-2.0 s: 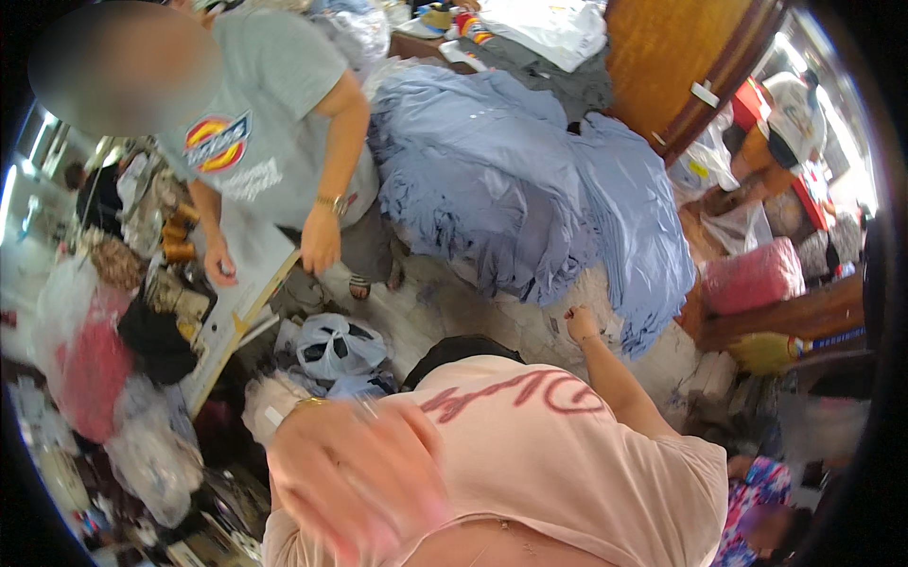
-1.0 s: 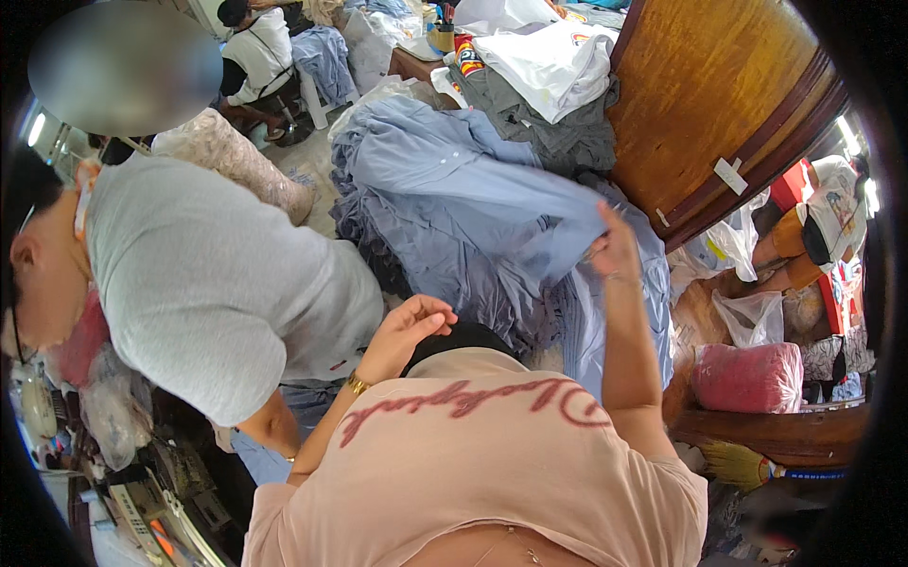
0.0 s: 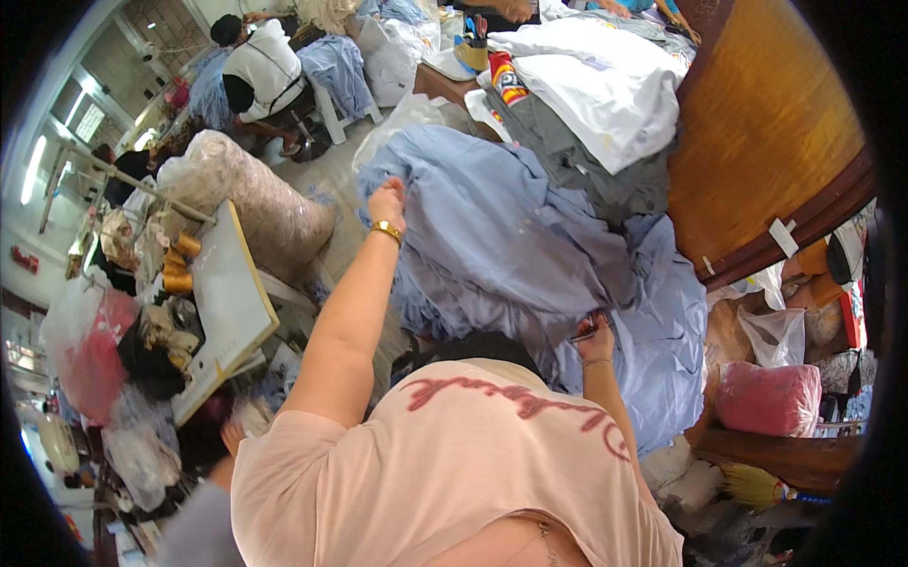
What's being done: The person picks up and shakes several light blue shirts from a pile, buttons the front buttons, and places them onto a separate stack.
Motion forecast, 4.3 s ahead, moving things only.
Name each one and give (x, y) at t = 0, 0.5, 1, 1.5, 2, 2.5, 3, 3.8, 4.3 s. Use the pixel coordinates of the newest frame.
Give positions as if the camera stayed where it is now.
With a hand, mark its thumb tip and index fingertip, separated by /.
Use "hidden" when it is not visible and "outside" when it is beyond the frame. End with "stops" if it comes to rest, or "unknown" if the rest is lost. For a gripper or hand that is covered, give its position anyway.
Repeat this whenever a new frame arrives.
light blue buttoned shirt: (482, 220) (478, 209) (464, 229) (431, 73) (409, 75) (483, 96) (464, 229) stops
small thread snips: (587, 327) (607, 330) (535, 316) (767, 298) (806, 395) (778, 332) (519, 400) (473, 313) (449, 279)
left hand: (398, 188)/(399, 181) (432, 145)/(433, 147) (377, 168)/(389, 175) outside outside outside (356, 173)/(358, 170) (458, 255)/(451, 244) (454, 244)/(448, 245)
right hand: (601, 315)/(598, 314) (636, 321)/(626, 328) (553, 289)/(563, 292) (824, 242)/(818, 255) unknown

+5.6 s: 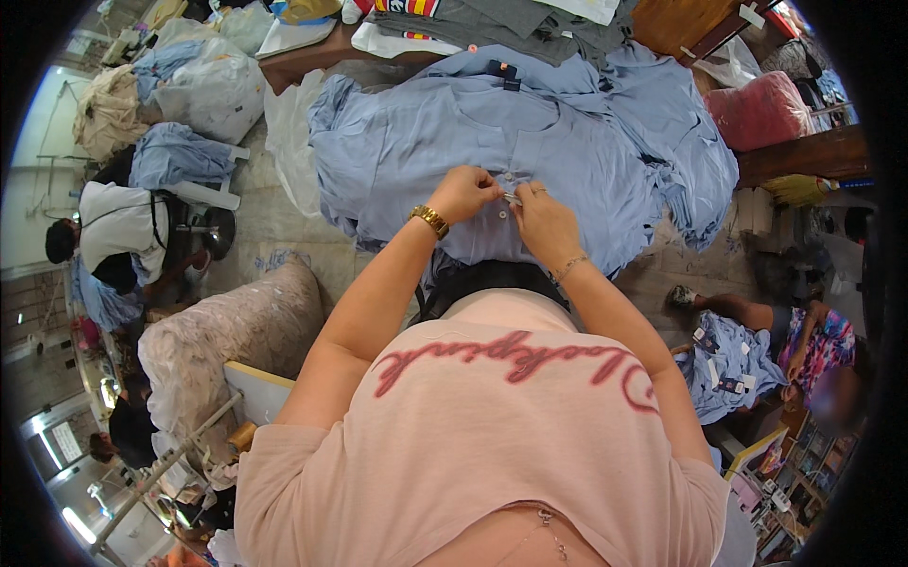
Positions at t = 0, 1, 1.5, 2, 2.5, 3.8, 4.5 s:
light blue buttoned shirt: (504, 167) (508, 172) (509, 173) (502, 187) (502, 187) (501, 192) (507, 186)
small thread snips: (514, 201) (536, 213) (518, 202) (546, 215) (550, 220) (531, 233) (532, 218)
left hand: (501, 192)/(491, 194) (504, 196)/(506, 191) (506, 190)/(505, 184) (475, 201)/(476, 192) (492, 231)/(487, 229) (498, 234)/(497, 230) (496, 193)/(494, 189)
right hand: (516, 207)/(524, 200) (532, 218)/(540, 207) (515, 206)/(525, 201) (538, 220)/(542, 201) (542, 222)/(544, 209) (530, 240)/(518, 227) (529, 229)/(529, 209)

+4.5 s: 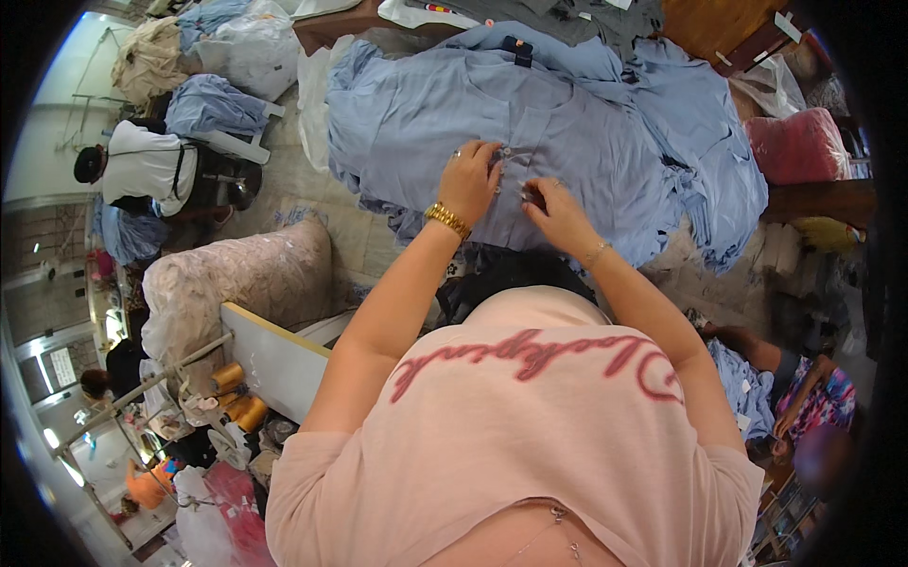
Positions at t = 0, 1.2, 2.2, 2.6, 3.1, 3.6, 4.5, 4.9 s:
light blue buttoned shirt: (508, 159) (513, 141) (494, 145) (498, 150) (502, 151) (520, 156) (526, 145) (526, 162)
small thread snips: (531, 196) (523, 196) (541, 132) (546, 134) (584, 155) hidden hidden hidden
left hand: (497, 164)/(496, 160) (505, 155)/(508, 132) (502, 97)/(510, 89) (502, 93)/(517, 85) (438, 99)/(444, 93) (487, 111)/(476, 122) (488, 118)/(479, 101) (483, 107)/(472, 105)
right hand: (526, 206)/(530, 186) (526, 201)/(517, 179) (515, 127)/(520, 125) (521, 127)/(526, 120) (571, 141)/(558, 137) (680, 257)/(673, 255) (691, 328)/(689, 330) (715, 264)/(715, 267)

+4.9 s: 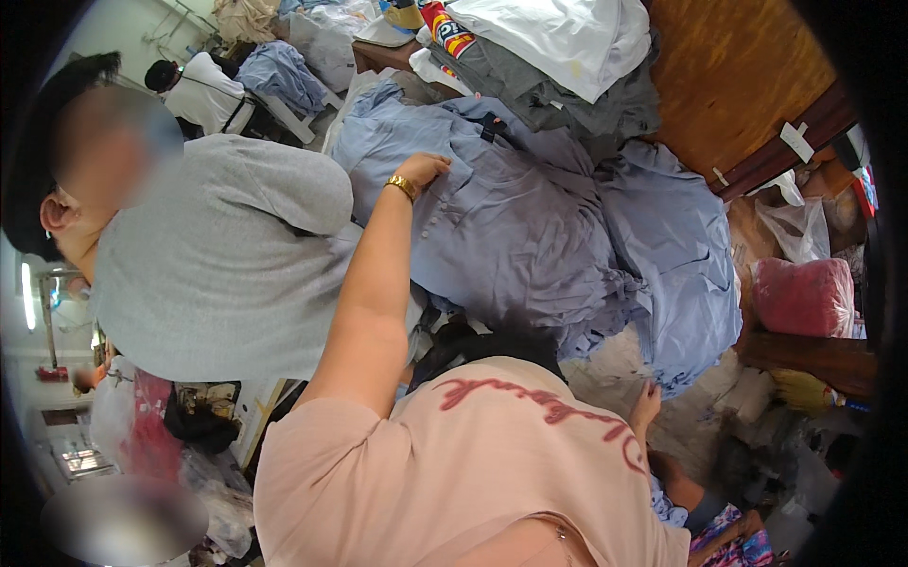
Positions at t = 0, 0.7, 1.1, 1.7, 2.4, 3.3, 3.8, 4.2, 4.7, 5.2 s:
light blue buttoned shirt: (468, 224) (464, 225) (452, 209) (444, 205) (439, 205) (441, 207) (437, 203) (445, 210) (447, 208) (456, 216)
small thread snips: hidden (495, 205) (499, 202) (504, 197) (497, 189) (494, 185) (491, 184) (505, 191) (450, 320) (471, 385)
left hand: (454, 167)/(452, 162) (466, 186)/(466, 176) (461, 185)/(463, 175) (463, 126)/(465, 124) (465, 153)/(479, 155) (475, 157)/(478, 163) (465, 157)/(468, 161) (471, 158)/(473, 158) (444, 129)/(453, 124) (366, 142)/(362, 135)
right hand: (648, 382)/(649, 385) (477, 171)/(474, 178) (473, 171)/(478, 175) (489, 184)/(491, 184) (481, 180)/(483, 180) (478, 176)/(481, 177) (479, 175)/(477, 176) (491, 179)/(493, 175) (444, 304)/(448, 296) (493, 367)/(500, 361)

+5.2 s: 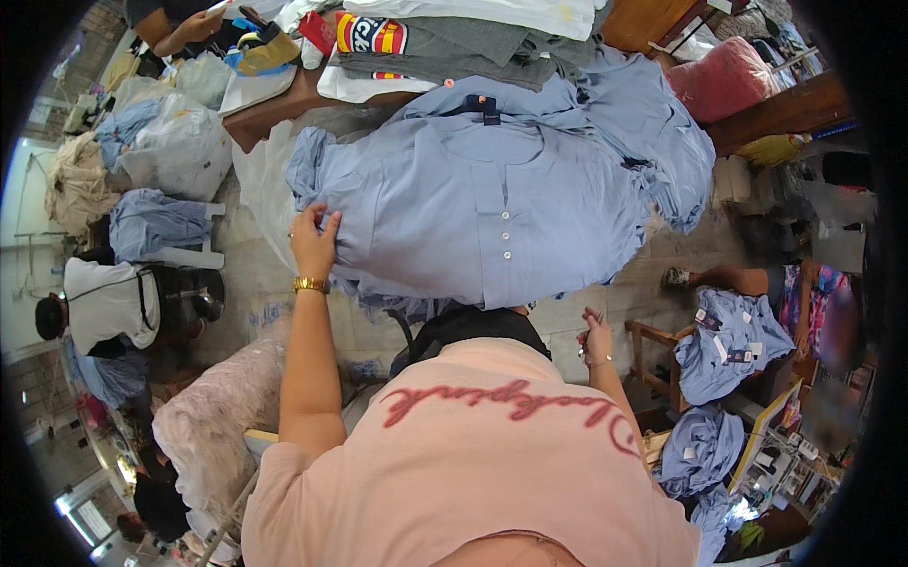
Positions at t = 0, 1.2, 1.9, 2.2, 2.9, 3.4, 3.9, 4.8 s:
light blue buttoned shirt: (490, 220) (487, 225) (490, 223) (479, 224) (468, 201) (468, 206) (456, 231) (429, 100)
small thread snips: (585, 344) (605, 303) (539, 218) (489, 165) (540, 276) (571, 303) (620, 244) hidden
left hand: (334, 214)/(321, 210) (426, 130)/(413, 124) (410, 148)/(405, 136) (416, 154)/(418, 143) (484, 265)/(484, 262) (500, 286)/(487, 276) (428, 87)/(448, 52) outside
right hand: (590, 317)/(588, 308) (602, 272)/(611, 261) (611, 243)/(611, 235) (486, 177)/(480, 166) (520, 268)/(518, 263) (549, 294)/(552, 296) (621, 218)/(614, 211) (634, 299)/(631, 292)

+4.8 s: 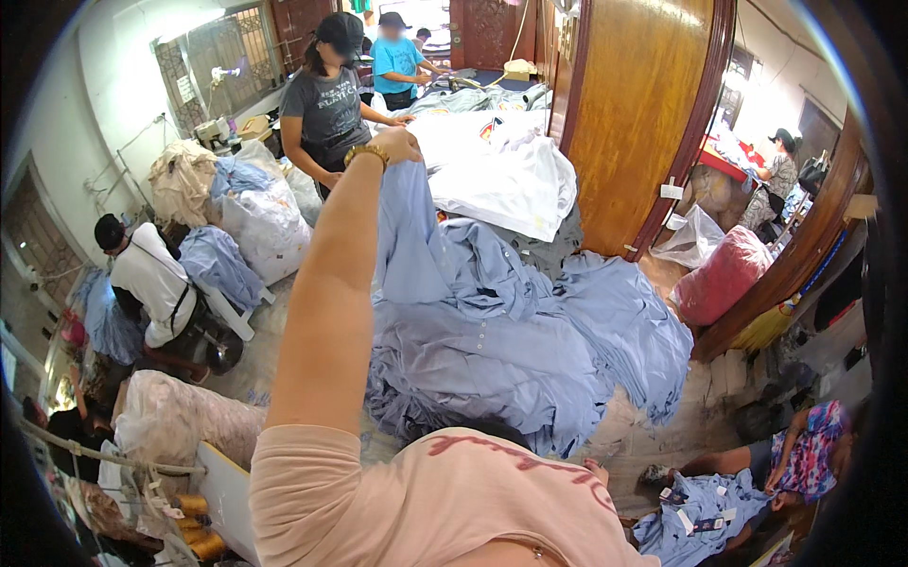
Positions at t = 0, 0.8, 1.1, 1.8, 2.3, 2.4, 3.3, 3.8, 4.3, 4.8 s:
light blue buttoned shirt: (433, 255) (415, 281) (398, 340) (450, 90) (436, 131) (436, 131) hidden hidden hidden hidden
light blue buttoned shirt: (480, 361) (480, 361) (480, 361) (480, 361) (480, 361) (480, 361) (488, 353) (474, 318) (466, 326) (498, 321)
small thread snips: hidden hidden hidden hidden hidden hidden hidden (591, 298) (555, 326) (661, 358)
left hand: (419, 154)/(413, 151) (392, 275)/(430, 265) (383, 319)/(411, 310) (416, 43)/(418, 44) (397, 280)/(400, 271) (403, 320)/(402, 304) (398, 344)/(404, 342) (345, 279)/(361, 277) (372, 321)/(394, 316) (352, 271)/(362, 266)
right hand: (588, 464)/(586, 459) (596, 492)/(598, 490) (592, 506)/(592, 505) (589, 515)/(588, 517) (595, 493)/(592, 497) (593, 465)/(589, 468) (570, 362)/(569, 368) (581, 296)/(580, 299) (557, 300)/(555, 316) (655, 342)/(655, 346)

